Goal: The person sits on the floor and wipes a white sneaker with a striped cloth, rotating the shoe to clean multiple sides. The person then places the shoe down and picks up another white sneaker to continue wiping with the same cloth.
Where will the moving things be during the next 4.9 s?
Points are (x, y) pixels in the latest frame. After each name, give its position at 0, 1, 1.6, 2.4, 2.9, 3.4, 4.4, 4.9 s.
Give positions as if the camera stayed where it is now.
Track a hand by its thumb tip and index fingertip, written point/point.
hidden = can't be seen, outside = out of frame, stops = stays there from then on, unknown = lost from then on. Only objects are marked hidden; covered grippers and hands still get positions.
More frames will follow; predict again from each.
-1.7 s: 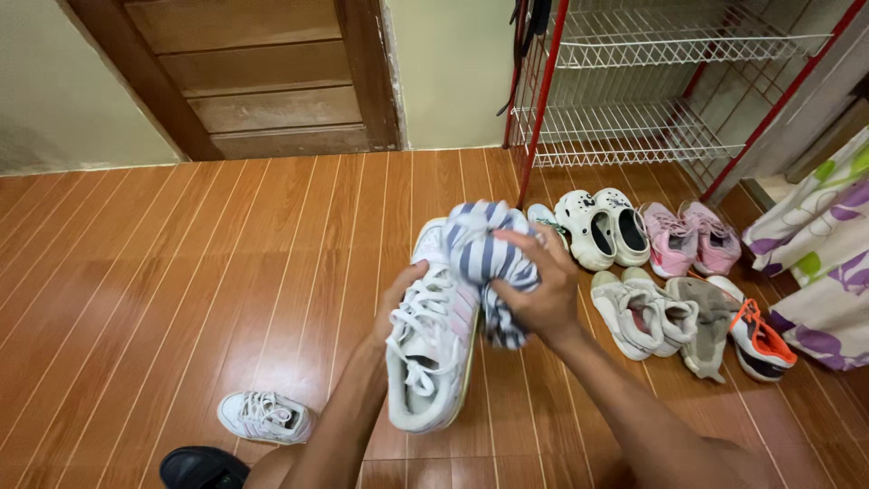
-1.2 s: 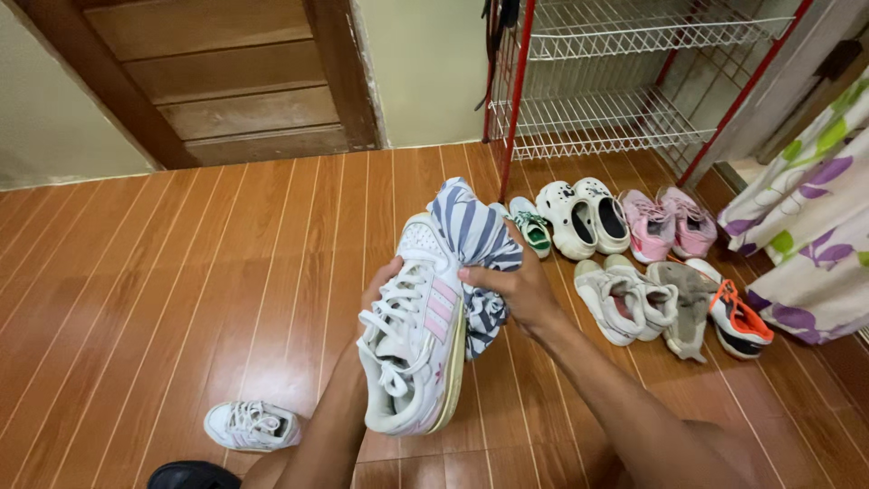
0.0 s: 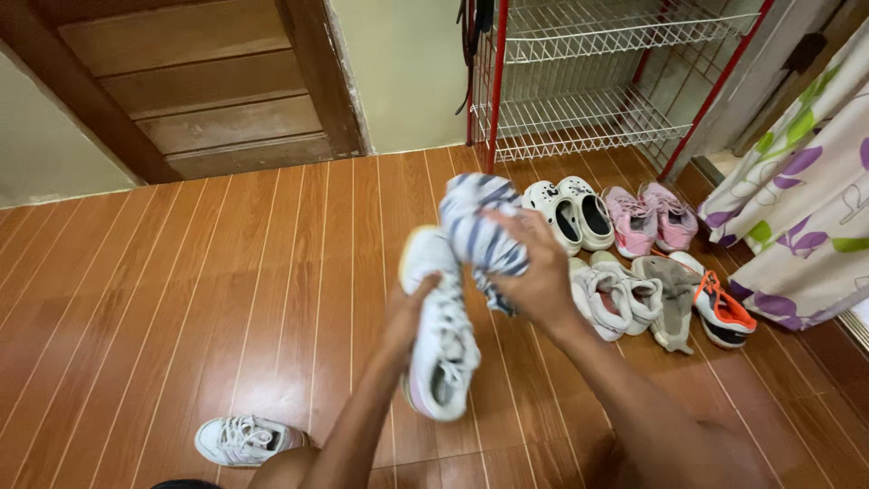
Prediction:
white sneaker with pink stripes: (439, 326) (433, 364) (429, 362) (370, 301) (375, 313) (401, 324) (368, 319) (372, 309)
blue and white striped cloth: (483, 236) (426, 277) (445, 278) (461, 328) (455, 338) (434, 284) (419, 316) (428, 316)
left hand: (432, 276)/(441, 277) (452, 306)/(436, 277) (441, 293)/(427, 280) (340, 262)/(367, 259) (341, 268)/(372, 261) (361, 275)/(393, 264) (344, 273)/(381, 261) (352, 267)/(389, 259)
right hand: (478, 276)/(482, 218) (451, 303)/(435, 260) (462, 302)/(445, 254) (457, 303)/(445, 287) (448, 311)/(435, 298) (442, 297)/(424, 262) (428, 344)/(410, 295) (441, 349)/(428, 297)

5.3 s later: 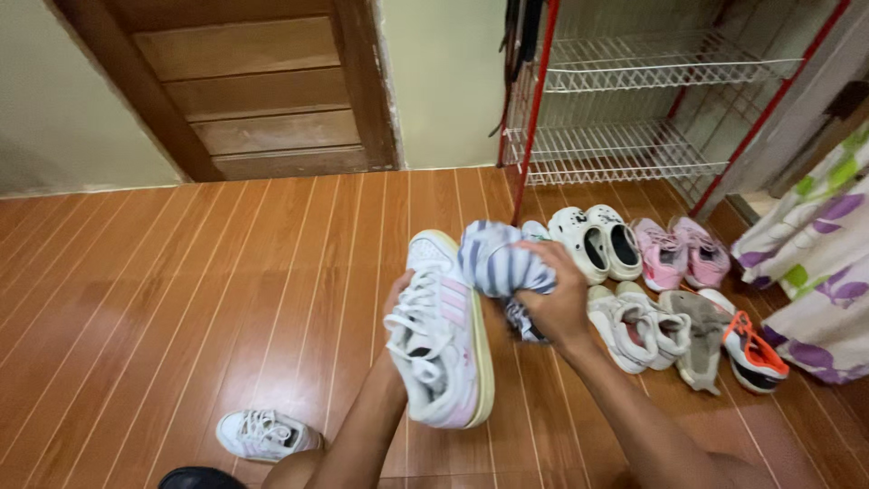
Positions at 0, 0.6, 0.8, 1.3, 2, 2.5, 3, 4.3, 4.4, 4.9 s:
white sneaker with pink stripes: (440, 330) (406, 327) (405, 319) (463, 284) (527, 312) (308, 390) stops
blue and white striped cloth: (505, 269) (476, 306) (521, 376) (724, 472) (724, 472) (724, 472) (620, 440) (622, 395) (636, 406) (649, 418)
left hand: (420, 281)/(451, 287) (365, 284)/(401, 280) (361, 281)/(393, 274) (423, 249)/(454, 252) (523, 349)/(484, 320) (528, 354)/(490, 323) (504, 355)/(469, 323) (529, 361)/(495, 335) (531, 359)/(498, 332) (556, 366)/(523, 336)
right hand: (514, 296)/(509, 252) (480, 309)/(479, 275) (504, 346)/(505, 321) (497, 302)/(486, 285) (559, 326)/(557, 313) (559, 328)/(561, 326) (593, 420)/(612, 406) (643, 370)/(640, 371) (655, 380)/(653, 382) (655, 386)/(656, 382)

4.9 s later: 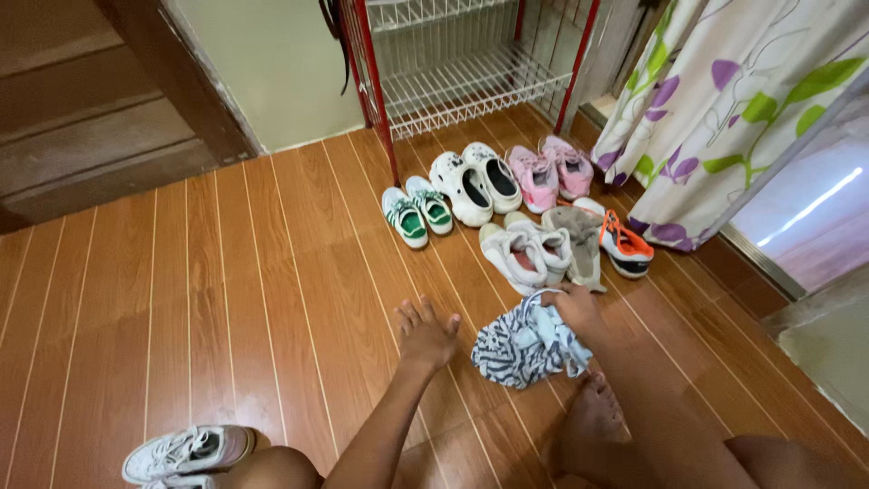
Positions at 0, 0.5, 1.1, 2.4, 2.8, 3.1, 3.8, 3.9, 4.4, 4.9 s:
blue and white striped cloth: (530, 342) (528, 336) (524, 323) (506, 327) (502, 323) (452, 295) (321, 359) (320, 391) (262, 285) hidden
white Reebok high-top sneaker: (512, 258) (512, 258) (512, 258) (508, 258) (502, 264) (452, 244) (327, 263) (329, 280) (341, 287) (372, 334)
left hand: (457, 313)/(420, 295) (457, 325)/(421, 306) (457, 329)/(423, 309) (443, 324)/(413, 309) (436, 320)/(407, 306) (409, 296)/(381, 296) (288, 266)/(328, 242) (283, 275)/(321, 246) (266, 284)/(317, 247) (303, 267)/(350, 244)
right hand: (546, 299)/(547, 295) (538, 305)/(549, 294) (549, 303)/(547, 277) (515, 313)/(515, 303) (510, 301)/(505, 292) (469, 274)/(457, 263) (436, 299)/(408, 292) (436, 306)/(408, 299) (442, 200)/(418, 161) (331, 320)/(316, 260)

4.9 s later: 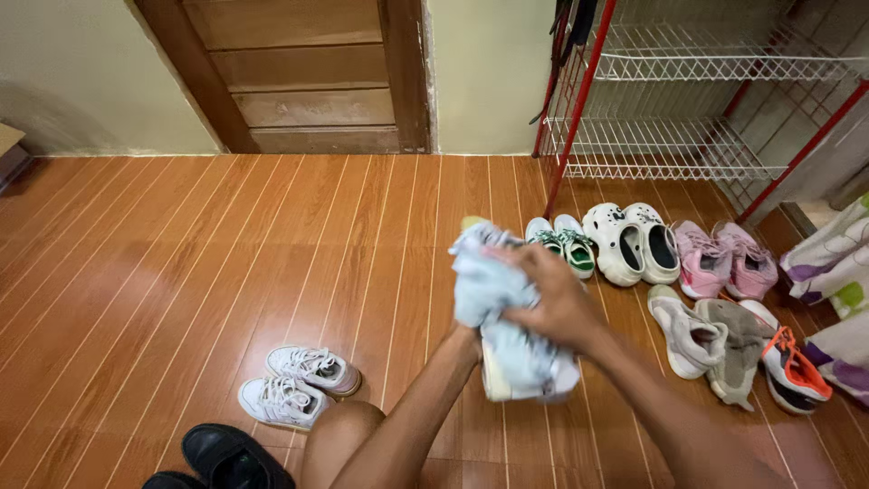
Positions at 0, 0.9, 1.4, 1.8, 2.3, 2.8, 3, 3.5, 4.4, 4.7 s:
blue and white striped cloth: (505, 306) (533, 334) (580, 275) (557, 317) (564, 278) (586, 264) (577, 260) (570, 294) (559, 325) (541, 334)
white Reebok high-top sneaker: (516, 340) (500, 352) (512, 337) (510, 339) (522, 342) (521, 338) (514, 323) (506, 315) (485, 296) (468, 283)
left hand: (478, 255)/(521, 251) (483, 275)/(521, 292) (484, 270)/(519, 284) (494, 267)/(529, 280) (500, 268)/(534, 281) (498, 269)/(530, 278) (476, 261)/(518, 271) (454, 256)/(500, 258) (426, 264)/(462, 247) (418, 261)/(457, 238)
right hand: (498, 310)/(505, 253) (528, 346)/(508, 300) (574, 293)/(581, 235) (554, 315)/(548, 267) (561, 290)/(573, 236) (581, 265)/(595, 215) (574, 275)/(586, 224) (556, 295)/(560, 246) (550, 310)/(545, 261) (523, 352)/(504, 310)

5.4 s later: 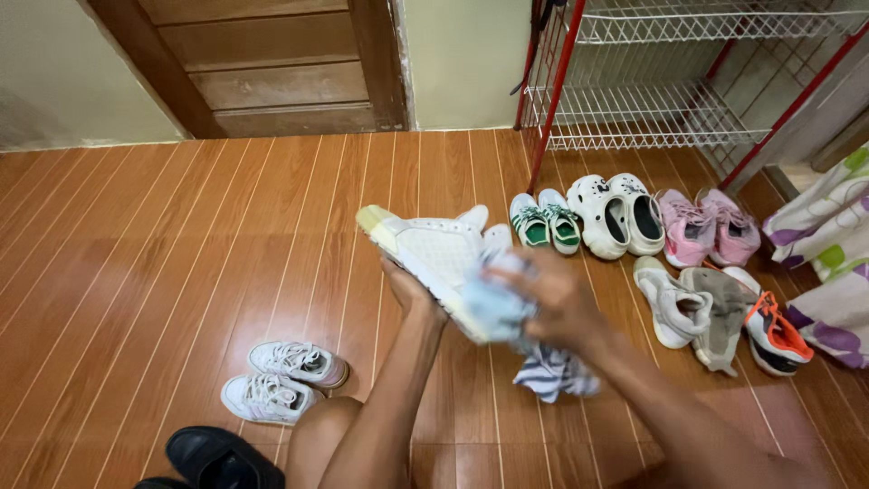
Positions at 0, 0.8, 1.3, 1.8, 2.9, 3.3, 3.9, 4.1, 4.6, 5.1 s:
blue and white striped cloth: (520, 319) (539, 281) (555, 283) (544, 297) (516, 267) (494, 321) (498, 290) (504, 289) (520, 265) (506, 264)
white Reebok high-top sneaker: (439, 266) (454, 273) (458, 276) (449, 268) (449, 231) (458, 244) (462, 238) (460, 243) (469, 242) (467, 232)
left hand: (387, 245)/(423, 218) (387, 247)/(422, 226) (389, 244)/(427, 222) (384, 242)/(421, 219) (431, 239)/(461, 223) (429, 245)/(466, 229) (438, 246)/(477, 227) (436, 252)/(474, 239) (447, 247)/(483, 236) (441, 243)/(480, 235)
right hand: (496, 310)/(482, 267) (527, 265)/(524, 220) (550, 259)/(550, 209) (544, 273)/(540, 223) (490, 296)/(489, 249) (488, 315)/(467, 275) (469, 312)/(461, 263) (494, 282)/(495, 234) (493, 266)/(512, 208) (508, 280)/(511, 236)

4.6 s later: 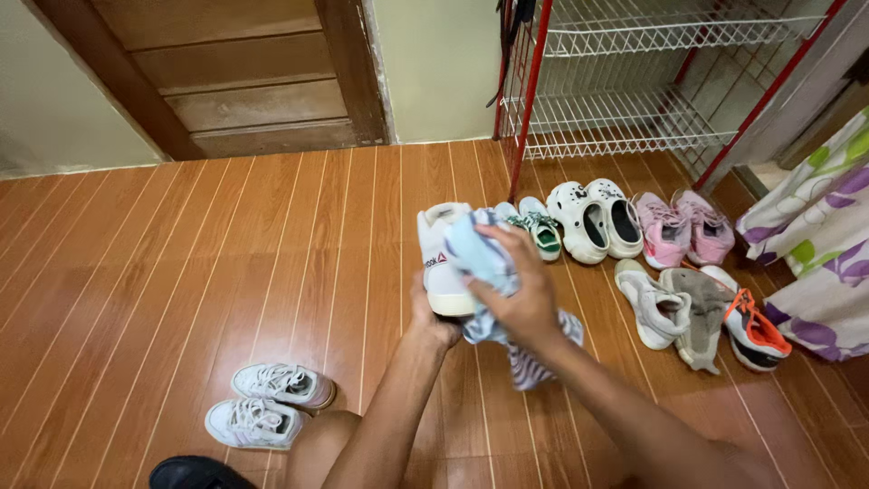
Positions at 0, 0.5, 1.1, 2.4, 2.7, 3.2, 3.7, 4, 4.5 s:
blue and white striped cloth: (494, 283) (479, 283) (464, 306) (535, 283) (581, 236) (516, 333) (531, 288) (538, 272) (524, 273)
white Reebok high-top sneaker: (449, 259) (447, 249) (448, 246) (465, 284) (490, 298) (471, 305) (480, 328) (483, 318) (484, 338)
left hand: (428, 265)/(463, 253) (421, 262)/(459, 252) (426, 265)/(462, 256) (454, 247)/(489, 233) (453, 267)/(492, 270) (443, 260)/(473, 281) (444, 266)/(471, 301) (437, 262)/(457, 297) (443, 271)/(454, 313)
right hand: (468, 284)/(483, 227) (484, 298)/(482, 256) (466, 328)/(452, 299) (530, 258)/(542, 213) (576, 233)/(588, 187) (505, 332)/(485, 298) (501, 327)/(476, 302) (533, 268)/(519, 236) (508, 275)/(504, 242)

